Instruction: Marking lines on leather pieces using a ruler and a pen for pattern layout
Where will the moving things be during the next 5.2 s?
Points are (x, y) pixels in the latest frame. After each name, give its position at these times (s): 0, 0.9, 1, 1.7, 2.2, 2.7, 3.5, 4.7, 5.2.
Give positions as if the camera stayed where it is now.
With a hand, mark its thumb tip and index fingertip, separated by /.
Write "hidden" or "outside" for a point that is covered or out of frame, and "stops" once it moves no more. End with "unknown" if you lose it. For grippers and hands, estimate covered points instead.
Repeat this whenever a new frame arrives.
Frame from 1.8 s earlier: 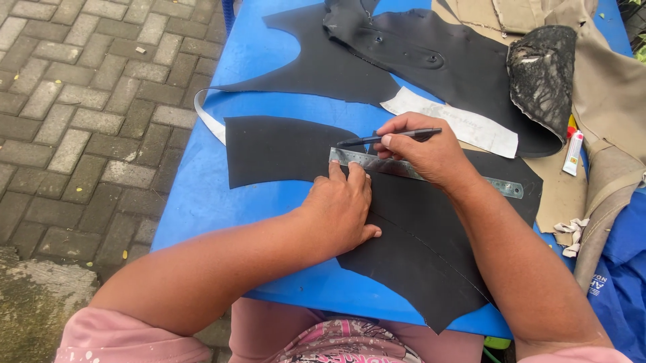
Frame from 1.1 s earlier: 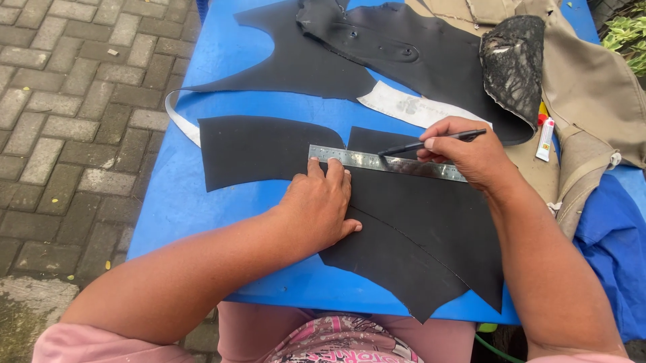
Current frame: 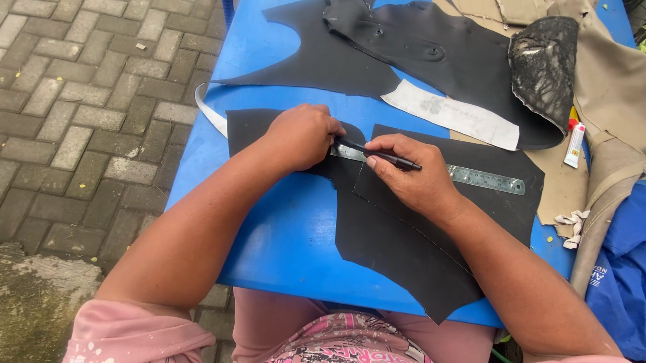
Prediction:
black ballpoint pen: (378, 154) (479, 186) (510, 194) (595, 210) (503, 166) (382, 138) (537, 168) (546, 173) (469, 186)
left hand: (330, 137)/(339, 134) (350, 153)/(359, 160) (350, 151)/(358, 157) (345, 149)/(358, 155) (396, 237)/(397, 187) (394, 232)/(398, 185) (398, 211)/(396, 170) stops
right hand: (370, 157)/(366, 145) (472, 188)/(468, 181) (503, 196)/(500, 188) (589, 208)/(584, 202) (489, 168)/(495, 152) (375, 142)/(375, 131) (495, 171)/(497, 162) (508, 185)/(512, 183) (442, 185)/(446, 178)

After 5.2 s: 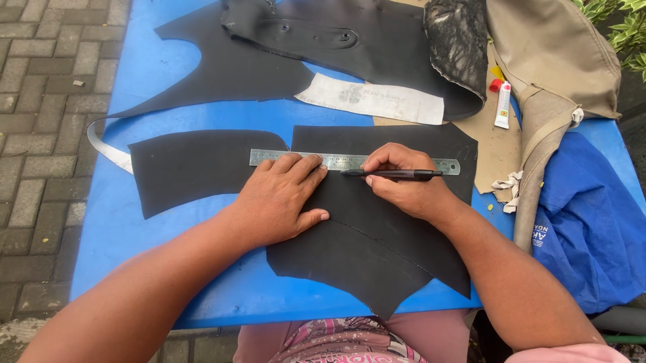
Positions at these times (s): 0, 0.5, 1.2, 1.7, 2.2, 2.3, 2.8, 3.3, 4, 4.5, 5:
black ballpoint pen: (393, 173) (425, 160) (432, 147) (501, 137) (443, 145) (409, 146) (334, 142) (338, 135) (452, 135) (364, 181) (342, 188)
left hand: (328, 211)/(322, 171) (327, 212)/(321, 172) (329, 214)/(324, 168) (328, 213)/(323, 166) (328, 212)/(323, 171) (327, 212)/(321, 172) (326, 221)/(320, 177) (327, 220)/(320, 176) (326, 217)/(321, 173) (281, 162)/(289, 155) (281, 163)/(289, 159)
right hand: (368, 178)/(369, 170) (398, 169)/(397, 162) (407, 151)/(407, 150) (483, 146)/(483, 148) (415, 147)/(418, 136) (381, 148)/(388, 137) (312, 149)/(316, 139) (316, 143)/(320, 132) (425, 141)/(425, 141) (353, 190)/(345, 171) (334, 194)/(322, 183)

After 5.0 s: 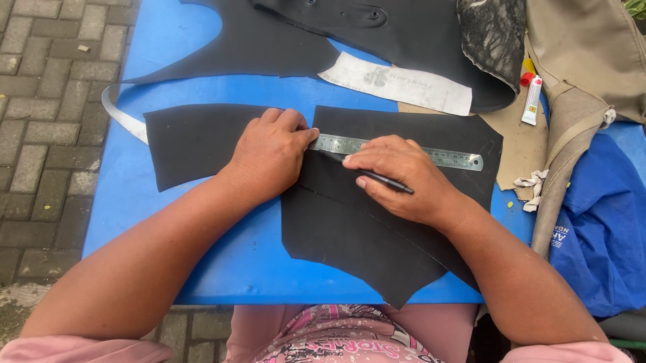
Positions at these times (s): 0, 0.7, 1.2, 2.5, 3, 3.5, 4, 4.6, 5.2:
black ballpoint pen: (367, 171) (484, 152) (537, 134) (374, 139) (451, 139) (502, 135) (514, 142) (421, 159) (374, 174)
left hand: (302, 142)/(310, 139) (301, 141)/(312, 131) (302, 138)/(312, 133) (307, 146)/(313, 127) (312, 151)/(314, 138) (315, 147)/(318, 132) (315, 149)/(317, 132) (310, 151)/(313, 131) (293, 151)/(294, 137)
right hand: (358, 177)/(346, 165) (463, 159)/(457, 154) (527, 143)/(517, 144) (368, 149)/(366, 132) (439, 142)/(434, 135) (470, 143)/(466, 144) (494, 160)/(487, 160) (393, 169)/(396, 154) (360, 179)/(353, 161)

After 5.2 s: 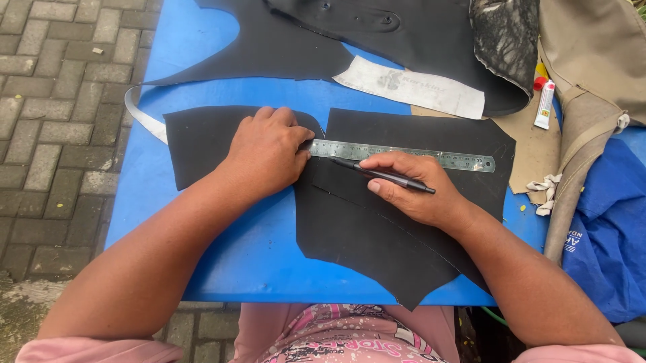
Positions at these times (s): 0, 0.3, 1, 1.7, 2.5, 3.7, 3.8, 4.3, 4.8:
black ballpoint pen: (384, 174) (372, 178) (434, 166) (533, 147) (407, 136) (440, 124) (433, 125) (540, 140) (553, 154)
left hand: (303, 152)/(304, 138) (318, 169)/(317, 131) (328, 176)/(333, 146) (324, 176)/(338, 142) (357, 228)/(340, 172) (352, 208)/(345, 157) (355, 196)/(343, 152) (356, 183)/(341, 154) (342, 164)/(341, 150)
right hand: (370, 179)/(363, 162) (360, 185)/(350, 167) (417, 167)/(413, 164) (509, 160)/(500, 155) (391, 134)/(395, 128) (422, 124)/(428, 118) (416, 124)/(421, 121) (527, 135)/(527, 138) (546, 158)/(538, 157)

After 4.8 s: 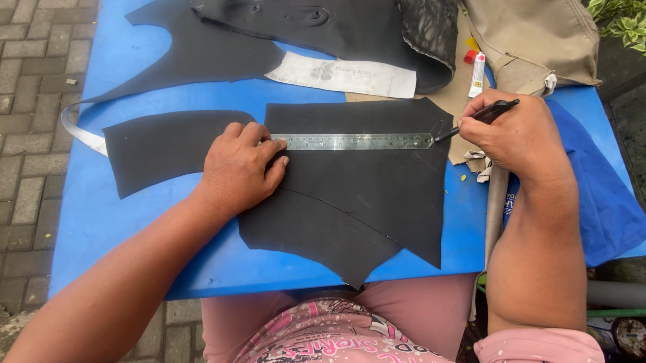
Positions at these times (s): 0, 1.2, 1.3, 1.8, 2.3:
black ballpoint pen: (476, 120) (288, 155) (318, 147) (361, 156) (457, 162)
left hand: (283, 156)/(281, 143) (240, 150)/(246, 138) (240, 147)/(246, 137) (290, 181)/(287, 149) (292, 181)/(286, 150)
right hand: (471, 125)/(464, 125) (277, 160)/(276, 150) (307, 152)/(307, 143) (353, 160)/(353, 153) (445, 160)/(449, 153)

